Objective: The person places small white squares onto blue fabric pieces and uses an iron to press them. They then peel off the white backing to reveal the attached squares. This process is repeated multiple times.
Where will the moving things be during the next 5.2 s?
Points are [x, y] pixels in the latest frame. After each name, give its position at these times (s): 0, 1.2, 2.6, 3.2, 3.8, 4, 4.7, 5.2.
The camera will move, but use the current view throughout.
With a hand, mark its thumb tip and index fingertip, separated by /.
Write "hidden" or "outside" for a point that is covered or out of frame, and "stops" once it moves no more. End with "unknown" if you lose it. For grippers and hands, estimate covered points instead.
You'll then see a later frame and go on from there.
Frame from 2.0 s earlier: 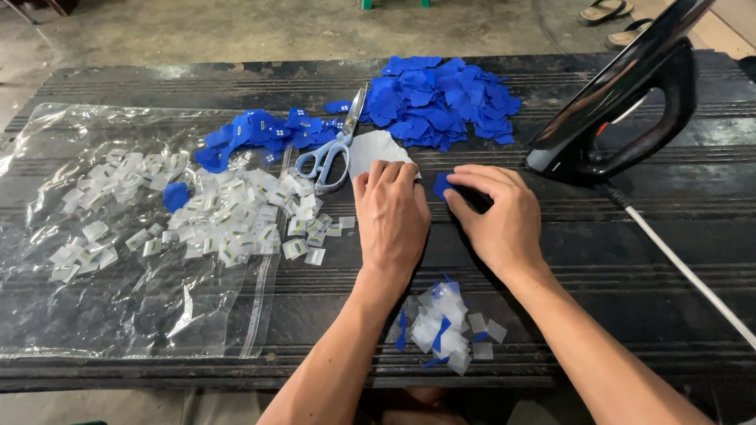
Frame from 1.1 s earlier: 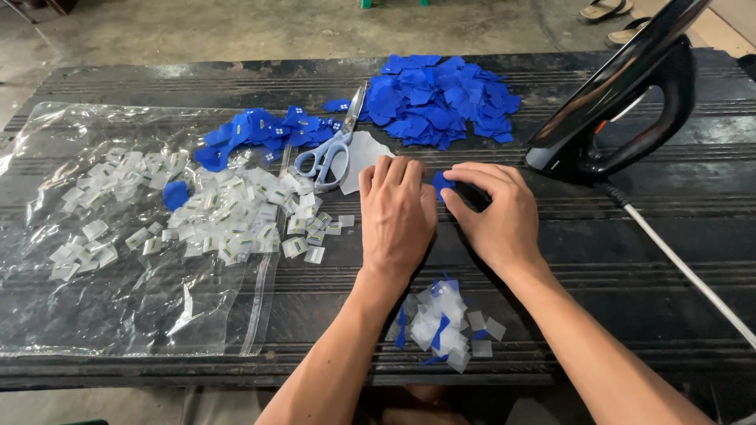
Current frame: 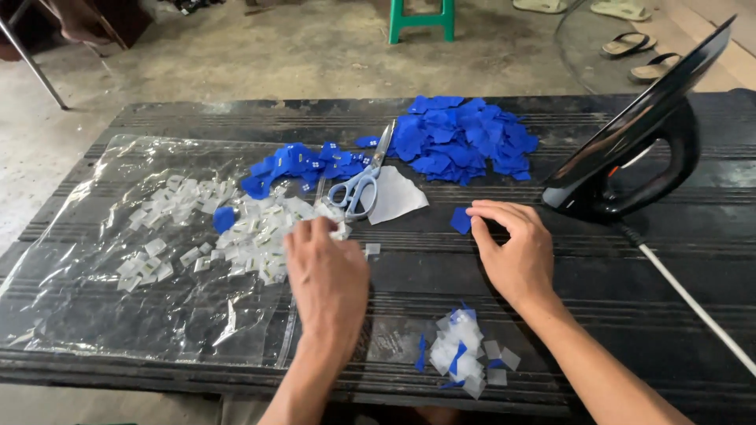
left hand: [340, 251]/[341, 237] [269, 251]/[278, 235] [259, 274]/[275, 265] [285, 246]/[295, 235] [302, 233]/[301, 219] [324, 246]/[319, 238] [310, 241]/[307, 236] [317, 241]/[307, 238]

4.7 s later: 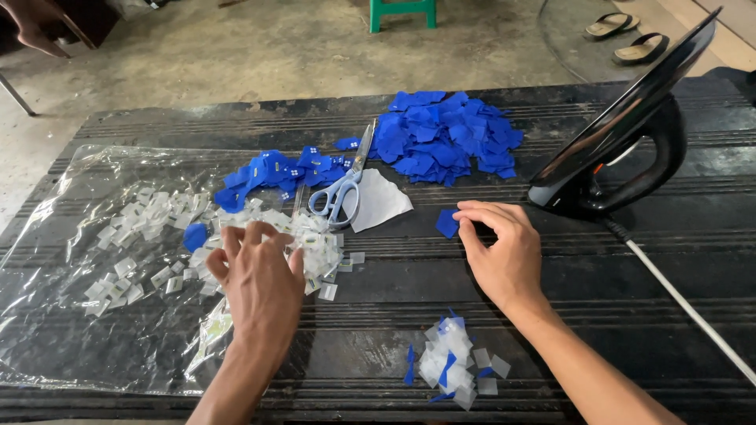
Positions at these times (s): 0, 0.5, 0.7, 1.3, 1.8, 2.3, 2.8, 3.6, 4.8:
small translucent white label square: hidden hidden hidden hidden [424, 223] [455, 220] [451, 220] stops
left hand: [289, 254]/[287, 249] [298, 254]/[288, 250] [300, 253]/[292, 249] [304, 243]/[302, 241] [417, 226]/[422, 217] [447, 225]/[450, 218] [445, 228]/[444, 219] [440, 225]/[440, 220] [444, 232]/[442, 230]
right hand: [464, 221]/[454, 218] [465, 220]/[455, 217] [463, 220]/[455, 217] [464, 220]/[456, 217] [467, 216]/[455, 210] [456, 224]/[455, 213] [450, 229]/[449, 212] [448, 233]/[448, 214] [455, 222]/[451, 206]

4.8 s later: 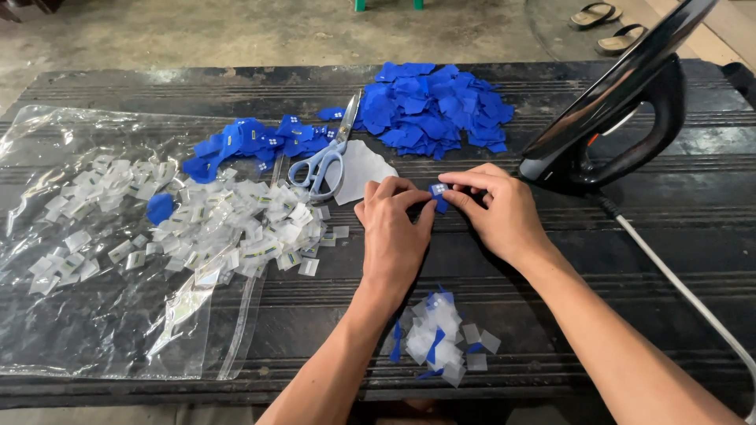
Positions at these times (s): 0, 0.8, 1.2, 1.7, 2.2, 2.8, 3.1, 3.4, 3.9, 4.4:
white pressing paper: [360, 171] [360, 171] [360, 171] [360, 171] [360, 171] [367, 165] [418, 169] [446, 182] [440, 195] [433, 194]
left hand: [433, 202]/[431, 200] [435, 201]/[430, 198] [435, 202]/[430, 199] [435, 202]/[431, 199] [429, 195]/[428, 198] [403, 192]/[393, 175] [455, 197]/[452, 179] [486, 216]/[475, 220] [456, 211]/[421, 190] [454, 213]/[422, 189]
right hand: [445, 192]/[441, 176] [445, 189]/[441, 176] [446, 191]/[440, 177] [455, 180]/[450, 169] [445, 194]/[450, 189] [458, 180]/[453, 179] [483, 157]/[460, 149] [482, 157]/[465, 169] [465, 177]/[462, 191] [461, 180]/[461, 193]

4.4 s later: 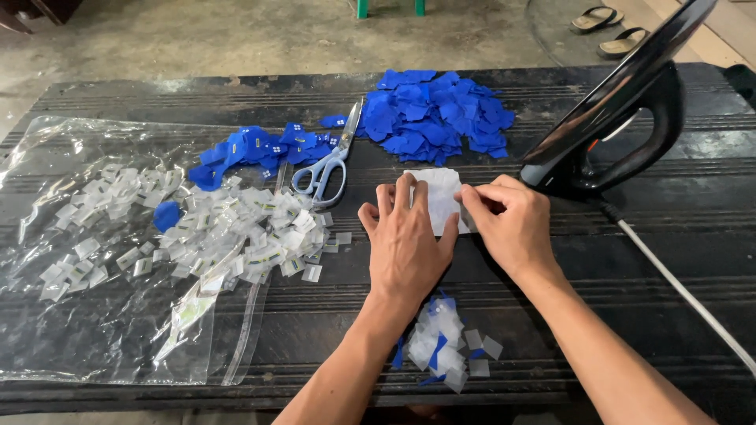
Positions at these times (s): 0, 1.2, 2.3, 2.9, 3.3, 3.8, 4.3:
black clothes iron: [610, 111] [590, 93] [560, 171] [560, 172] [559, 171] [551, 173] [562, 172]
right hand: [462, 187]/[463, 200] [614, 91]/[637, 107] [504, 153]/[561, 150] [514, 163]/[558, 148] [514, 159]/[557, 146] [507, 162]/[548, 148] [512, 151]/[566, 147]

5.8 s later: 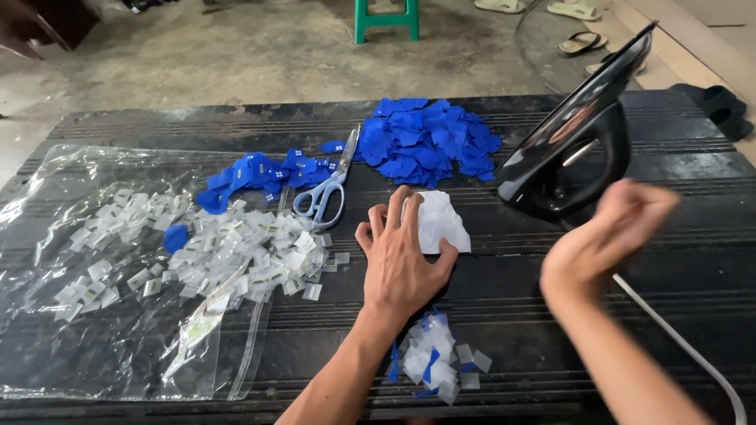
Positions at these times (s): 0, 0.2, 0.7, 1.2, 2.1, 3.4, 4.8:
white pressing paper: [435, 223] [435, 223] [429, 217] [419, 208] [366, 202] [359, 205] [359, 205]
left hand: [446, 244]/[425, 208] [439, 272]/[438, 233] [432, 244]/[431, 241] [418, 223]/[418, 220] [403, 228]/[370, 204] [428, 227]/[423, 211] [432, 230]/[429, 206]
right hand: [636, 199]/[618, 201] [480, 211]/[486, 221] [473, 218]/[479, 230] [443, 236]/[436, 233] [442, 237]/[434, 233] [437, 230]/[438, 212] [432, 230]/[438, 216]

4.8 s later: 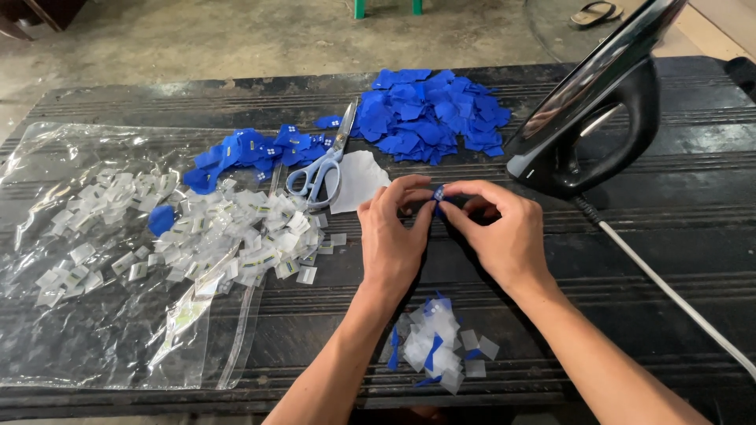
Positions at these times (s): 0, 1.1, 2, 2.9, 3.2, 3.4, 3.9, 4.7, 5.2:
small translucent white label square: [438, 192] [440, 194] [442, 279] [433, 306] [433, 306] [433, 306] [433, 306] hidden hidden
left hand: [434, 207]/[430, 181] [429, 203]/[427, 180] [413, 192]/[410, 181] [414, 193]/[410, 183] [413, 193]/[412, 183] [414, 192]/[412, 183] [423, 195]/[416, 186] [302, 133]/[303, 127] [397, 169]/[406, 161]
right hand: [435, 207]/[441, 191] [442, 197]/[443, 192] [446, 277]/[451, 273] [446, 316]/[435, 289] [451, 202]/[449, 188] [437, 209]/[443, 178] [448, 206]/[449, 186] [447, 205]/[437, 200] [444, 208]/[437, 202]

